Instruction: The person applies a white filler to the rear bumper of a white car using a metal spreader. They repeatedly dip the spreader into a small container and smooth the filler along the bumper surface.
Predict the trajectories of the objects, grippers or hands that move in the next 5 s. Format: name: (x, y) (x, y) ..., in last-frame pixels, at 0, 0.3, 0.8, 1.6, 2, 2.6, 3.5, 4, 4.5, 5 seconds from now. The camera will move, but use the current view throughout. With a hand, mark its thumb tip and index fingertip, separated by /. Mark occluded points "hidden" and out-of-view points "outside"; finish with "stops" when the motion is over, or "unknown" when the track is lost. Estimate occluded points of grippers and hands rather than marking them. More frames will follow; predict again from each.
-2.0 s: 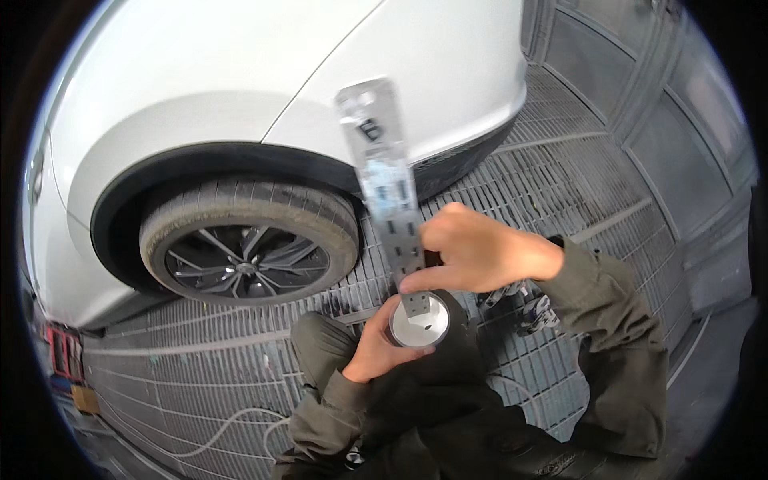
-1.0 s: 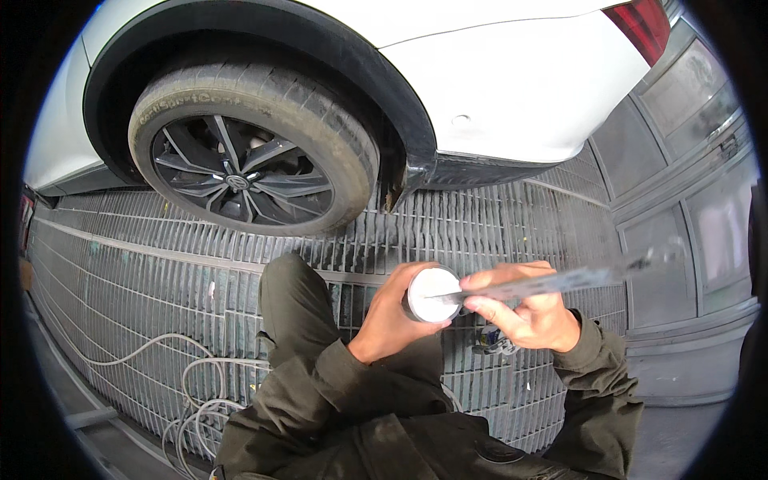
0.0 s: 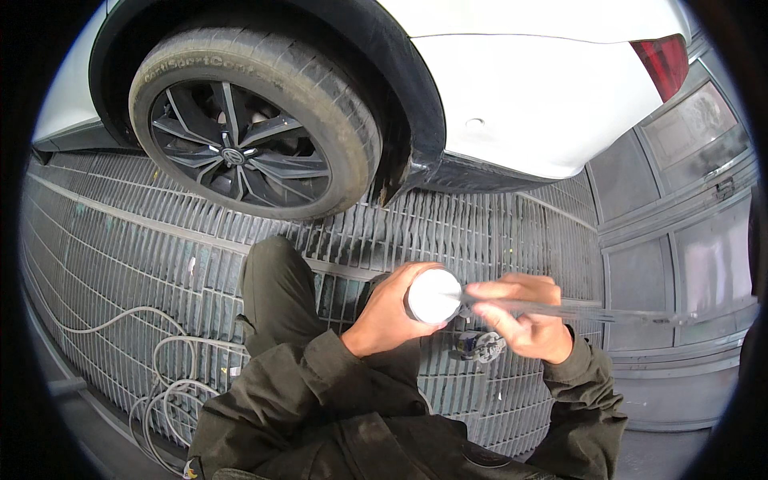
small cup of white paint: (433, 296) (429, 290) (434, 297) (435, 297) (434, 298) (430, 299) (426, 295) (430, 294) (440, 308) (438, 257)
slotted metal mixing stick: (564, 311) (557, 326) (558, 340) (569, 321) (558, 326) (557, 336) (547, 310) (554, 326) (563, 315) (573, 256)
left hand: (441, 323)/(436, 265) (441, 321)/(435, 262) (440, 325)/(444, 268) (443, 328)/(442, 272) (443, 331)/(441, 272) (441, 320)/(437, 273) (432, 324)/(426, 267) (440, 319)/(429, 265) (441, 333)/(443, 278) (451, 284)/(433, 227)
right hand: (476, 313)/(469, 298) (472, 316)/(468, 300) (475, 335)/(463, 322) (477, 321)/(473, 308) (475, 324)/(473, 313) (476, 319)/(472, 309) (475, 318)/(467, 304) (471, 316)/(469, 306) (477, 322)/(465, 310) (483, 265)/(484, 249)

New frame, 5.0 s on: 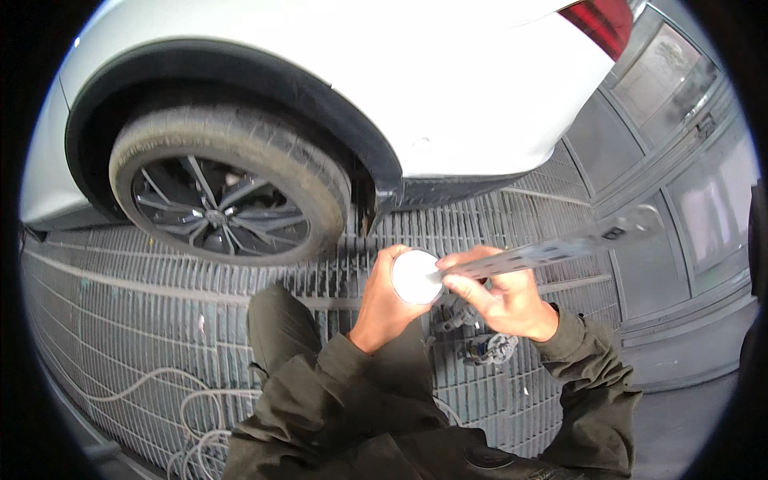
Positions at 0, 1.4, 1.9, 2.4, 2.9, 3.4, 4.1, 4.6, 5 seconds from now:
small cup of white paint: (416, 277) (412, 113) (413, 109) (414, 110) (407, 113) (407, 116) (400, 112) (393, 108) (392, 106)
slotted metal mixing stick: (540, 252) (499, 10) (508, 7) (514, 16) (523, 39) (520, 41) (522, 39) (511, 38) (509, 36)
left hand: (435, 301)/(405, 250) (440, 131)/(392, 89) (442, 128)/(396, 87) (442, 132)/(396, 87) (440, 130)/(392, 91) (437, 136)/(391, 97) (434, 134)/(392, 94) (421, 125)/(387, 92) (419, 123)/(385, 92)
right hand: (450, 281)/(447, 265) (476, 31)/(472, 36) (469, 34)/(468, 42) (483, 35)/(479, 41) (519, 29)/(511, 37) (518, 33)/(509, 44) (509, 34)/(503, 43) (497, 31)/(491, 41) (495, 31)/(490, 41)

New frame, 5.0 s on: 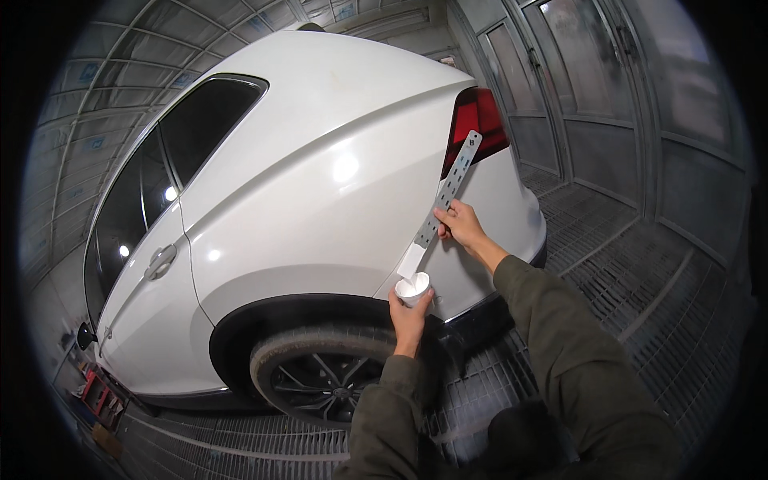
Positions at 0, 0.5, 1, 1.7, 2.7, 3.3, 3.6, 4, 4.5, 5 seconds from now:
small cup of white paint: (413, 288) (417, 286) (423, 288) (422, 295) (421, 295) (455, 397) (436, 446) (423, 459) (423, 451) (454, 430)
slotted metal mixing stick: (443, 204) (408, 206) (431, 214) (437, 228) (438, 217) (407, 317) (377, 384) (363, 406) (368, 405) (407, 371)
paint can with gray pouring lid: (562, 385) (562, 385) (562, 385) (562, 385) (562, 385) (562, 385) (562, 385) (558, 389) (567, 387) (539, 376)
left hand: (430, 290)/(407, 282) (437, 285)/(407, 279) (445, 290)/(409, 282) (445, 292)/(407, 287) (447, 294)/(414, 287) (475, 410)/(453, 380) (459, 456)/(433, 431) (443, 460)/(416, 446) (440, 458)/(414, 442) (471, 437)/(446, 419)
right hand: (434, 210)/(437, 215) (410, 242)/(419, 243) (421, 234)/(428, 240) (441, 209)/(440, 219) (436, 211)/(437, 220) (546, 307)/(547, 318) (565, 410)/(561, 409) (562, 394)/(557, 400) (575, 377)/(572, 385) (561, 362)/(581, 354)

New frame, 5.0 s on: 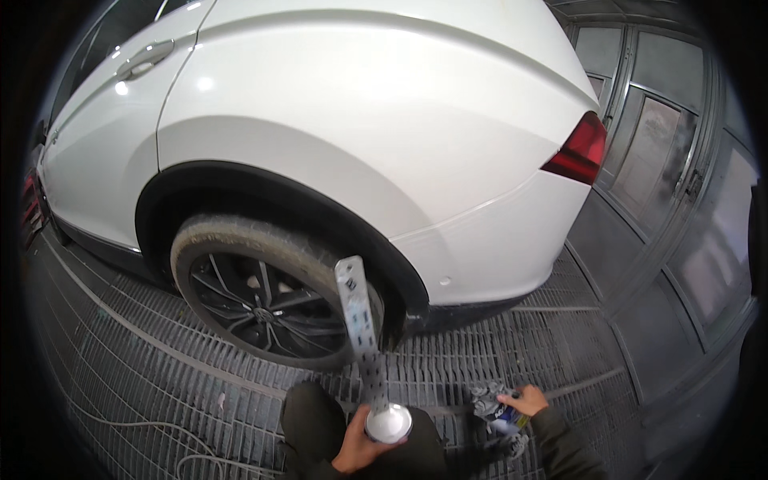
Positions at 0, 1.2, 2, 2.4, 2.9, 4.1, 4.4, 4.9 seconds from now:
small cup of white paint: (388, 425) hidden hidden (463, 389) (462, 389) (420, 405) (381, 432) (396, 426)
slotted metal mixing stick: (362, 336) hidden hidden (472, 270) (471, 271) (433, 303) (378, 317) (416, 335)
paint can with gray pouring lid: (496, 408) (519, 363) (516, 362) (515, 361) (512, 358) (519, 381) (488, 414) (486, 419)
right hand: (500, 397)/(515, 398) (574, 343)/(590, 325) (578, 334)/(592, 321) (577, 338)/(594, 318) (570, 350)/(596, 314) (567, 343)/(557, 362) (512, 392)/(500, 392) (501, 386)/(509, 383)

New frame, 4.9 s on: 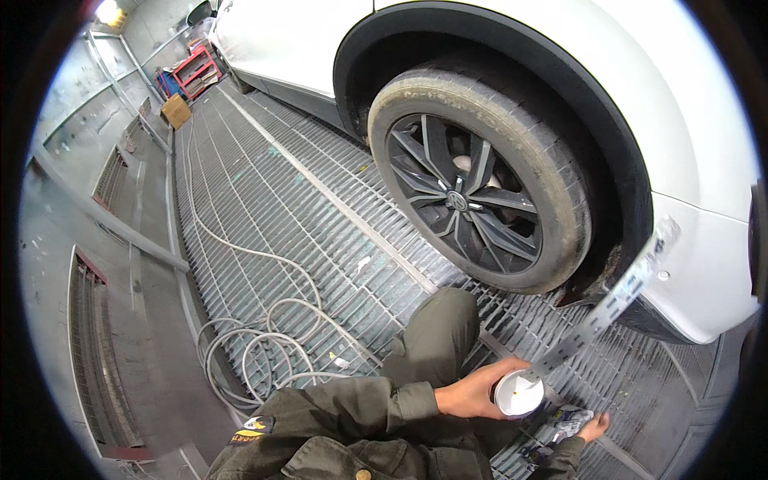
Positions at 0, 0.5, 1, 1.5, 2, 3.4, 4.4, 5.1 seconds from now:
small cup of white paint: (517, 394) (541, 410) (546, 388) (544, 387) (547, 393) (550, 396) (551, 400) (538, 445)
slotted metal mixing stick: (604, 314) (652, 358) (616, 451) (614, 443) (629, 442) (629, 446) (628, 453) (642, 458)
left hand: (510, 419)/(533, 368) (530, 432)/(561, 390) (539, 412)/(560, 371) (538, 408)/(557, 360) (543, 411)/(559, 368) (546, 416)/(560, 371) (540, 421)/(566, 379) (510, 464)/(560, 440)
right hand: (600, 408)/(607, 410) (591, 392)/(592, 386) (569, 412)/(572, 400) (560, 418)/(565, 407) (569, 416)/(576, 404) (567, 423)/(574, 416) (580, 430)/(590, 417) (582, 455)/(572, 437)

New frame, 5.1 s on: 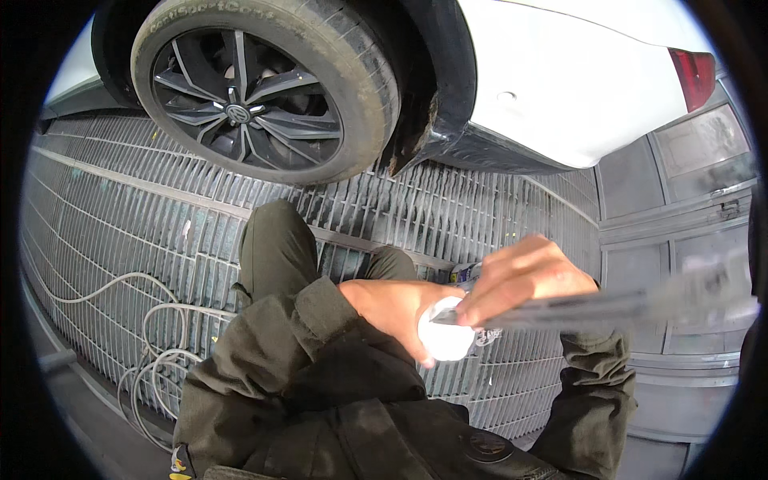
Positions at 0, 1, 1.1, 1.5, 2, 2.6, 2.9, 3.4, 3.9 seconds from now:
small cup of white paint: (446, 330) (432, 255) (433, 261) (432, 257) (430, 255) (434, 258) (441, 245) (432, 257) (433, 215)
slotted metal mixing stick: (594, 310) (589, 259) (588, 266) (582, 267) (581, 290) (590, 241) (596, 256) (589, 259) (595, 188)
left hand: (429, 364)/(467, 313) (439, 276)/(430, 224) (440, 278)/(428, 227) (445, 282)/(426, 221) (443, 275)/(432, 225) (442, 285)/(437, 225) (443, 272)/(433, 210) (443, 274)/(426, 220) (450, 250)/(433, 186)
right hand: (506, 333)/(478, 316) (487, 269)/(490, 255) (486, 274)/(489, 262) (486, 270)/(492, 258) (486, 275)/(488, 264) (509, 257)/(512, 247) (504, 260)/(505, 250) (482, 265)/(484, 255) (505, 205)/(502, 201)

